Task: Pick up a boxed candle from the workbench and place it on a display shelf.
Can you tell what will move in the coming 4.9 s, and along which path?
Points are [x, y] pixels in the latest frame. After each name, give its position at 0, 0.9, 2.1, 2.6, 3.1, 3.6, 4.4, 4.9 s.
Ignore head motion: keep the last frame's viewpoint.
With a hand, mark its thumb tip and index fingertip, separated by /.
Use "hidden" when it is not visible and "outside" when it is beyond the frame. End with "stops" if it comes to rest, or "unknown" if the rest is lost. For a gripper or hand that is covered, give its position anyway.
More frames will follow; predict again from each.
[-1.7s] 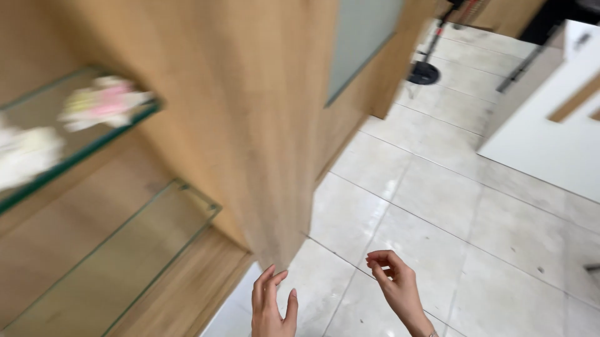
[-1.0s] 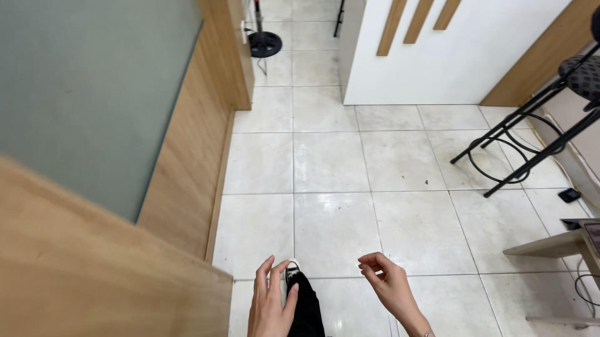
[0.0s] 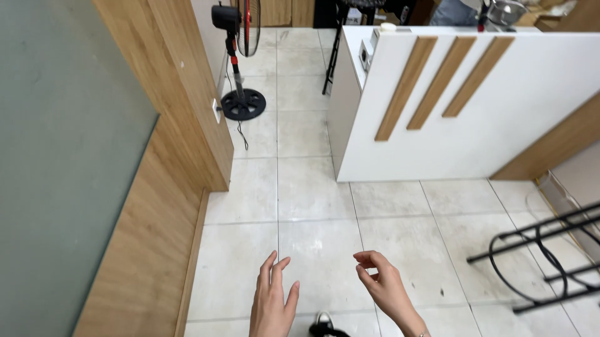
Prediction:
left hand: [295, 283]/[287, 259] [280, 98]/[275, 85] [291, 8]/[287, 3] outside outside outside outside outside
right hand: [358, 266]/[355, 259] [320, 95]/[320, 95] [316, 4]/[315, 6] outside outside outside outside outside

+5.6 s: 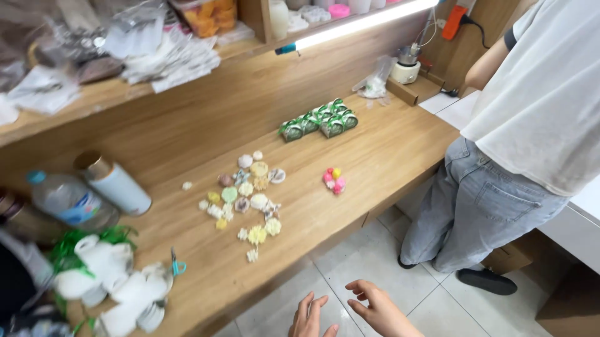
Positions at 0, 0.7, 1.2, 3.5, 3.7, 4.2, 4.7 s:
green and white candle gift box with ribbon: [332, 126] [332, 126] [332, 126] [310, 188] [317, 239] outside outside
left hand: [334, 328]/[323, 298] [316, 228]/[315, 219] [318, 216]/[314, 208] [326, 256]/[281, 280] [310, 319]/[286, 336] outside outside
right hand: [348, 302]/[347, 285] [343, 202]/[342, 199] [351, 126]/[349, 124] [292, 192]/[296, 185] [296, 252]/[298, 240] outside outside

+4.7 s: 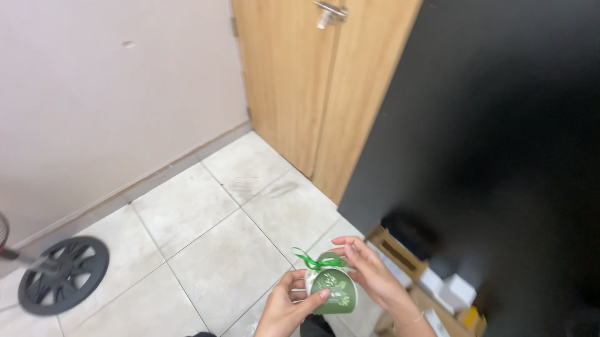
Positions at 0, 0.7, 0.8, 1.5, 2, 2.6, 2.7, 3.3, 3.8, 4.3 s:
green and white candle gift box with ribbon: [331, 287] [212, 194] [187, 188] outside outside outside outside outside hidden hidden
left hand: [323, 294]/[310, 274] [203, 193]/[194, 204] [175, 185]/[166, 198] outside outside outside outside outside unknown
right hand: [346, 249]/[333, 247] [220, 182]/[212, 184] [195, 176]/[190, 178] outside outside outside outside outside unknown

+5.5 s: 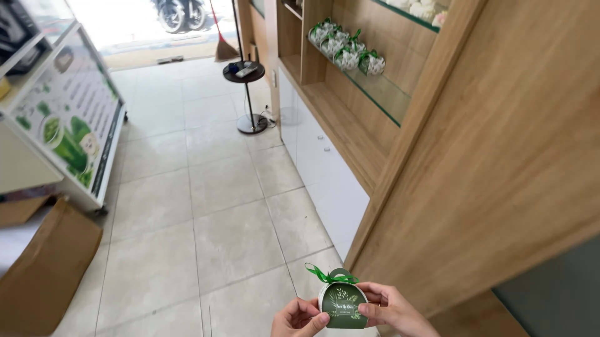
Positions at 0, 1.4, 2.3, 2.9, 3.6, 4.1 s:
green and white candle gift box with ribbon: [342, 301] [359, 89] [372, 87] [370, 89] hidden hidden
left hand: [325, 314]/[318, 315] [344, 91]/[351, 86] [354, 88]/[365, 79] [346, 98]/[350, 87] [319, 207]/[331, 212] [282, 299]/[287, 315]
right hand: [363, 307]/[349, 288] [353, 98]/[372, 82] [361, 92]/[387, 79] [357, 100]/[387, 84] [277, 238]/[295, 257] [216, 335]/outside

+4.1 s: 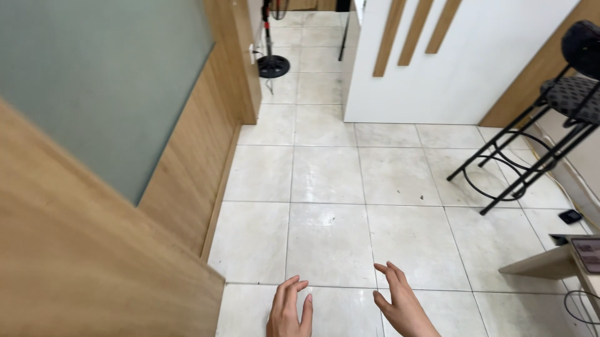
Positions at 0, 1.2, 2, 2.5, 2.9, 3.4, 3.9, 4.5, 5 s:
left hand: [305, 299]/[304, 284] [281, 88]/[271, 83] [282, 19]/[278, 19] outside outside outside outside outside outside
right hand: [373, 292]/[376, 269] [319, 77]/[328, 76] [307, 15]/[314, 14] outside outside outside outside outside outside

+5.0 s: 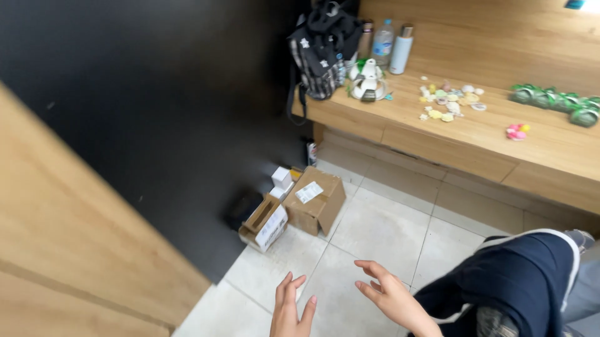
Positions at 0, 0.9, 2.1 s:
left hand: [312, 299]/[303, 279] [381, 160]/[380, 150] [505, 102]/[508, 100]
right hand: [357, 286]/[354, 267] [431, 159]/[437, 152] [550, 118]/[557, 118]

